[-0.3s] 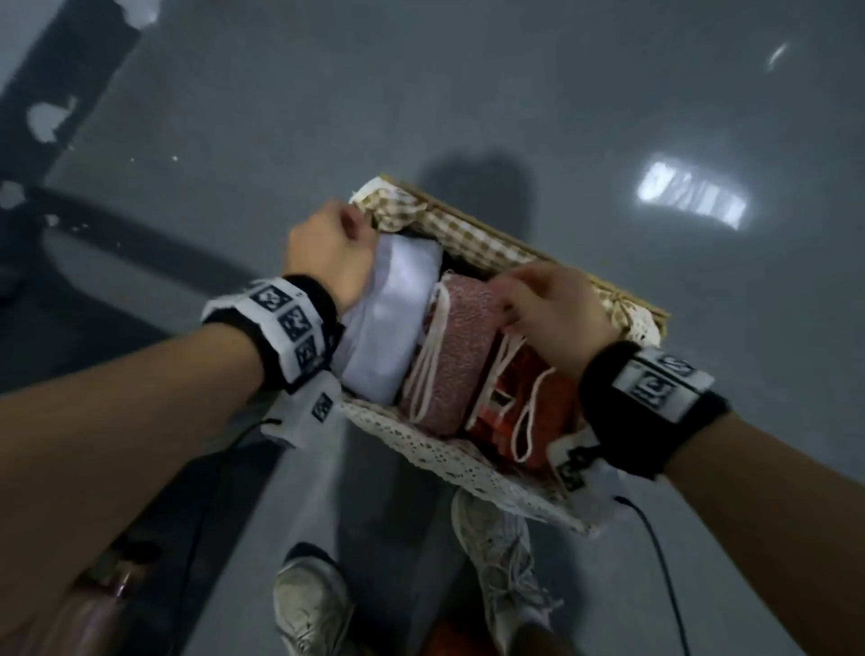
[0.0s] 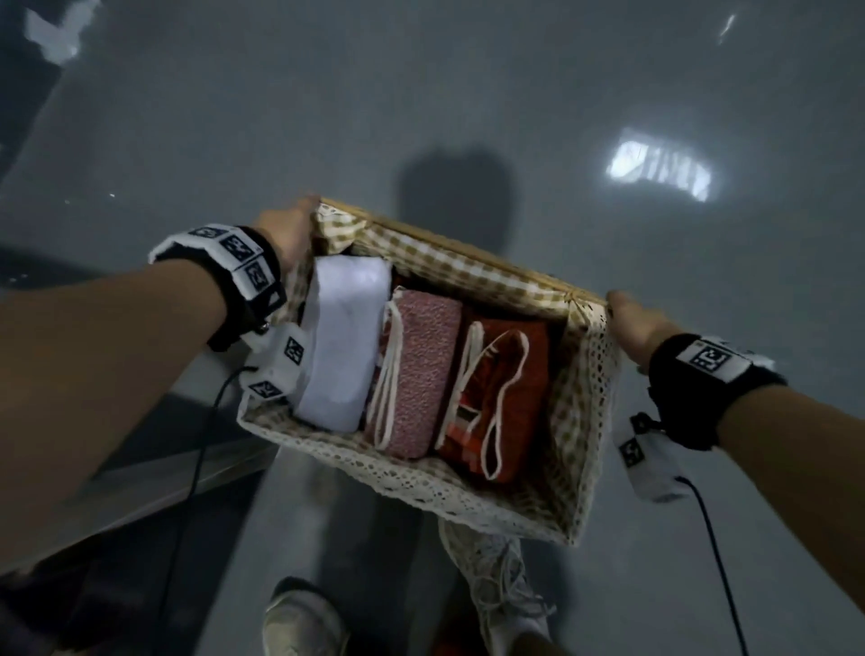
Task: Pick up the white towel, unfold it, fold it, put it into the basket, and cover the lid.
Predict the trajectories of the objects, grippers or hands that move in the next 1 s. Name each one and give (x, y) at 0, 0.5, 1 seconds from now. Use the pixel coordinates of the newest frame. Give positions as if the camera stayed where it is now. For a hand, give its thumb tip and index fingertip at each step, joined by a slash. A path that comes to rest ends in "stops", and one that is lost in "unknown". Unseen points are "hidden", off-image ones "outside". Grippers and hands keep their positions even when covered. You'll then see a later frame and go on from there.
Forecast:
woven wicker basket lid: (459, 248) (512, 96) (422, 362)
left hand: (295, 201)/(296, 212) (282, 158)/(310, 183) (193, 305)/(208, 312)
right hand: (609, 297)/(612, 317) (673, 264)/(650, 256) (615, 445)/(638, 387)

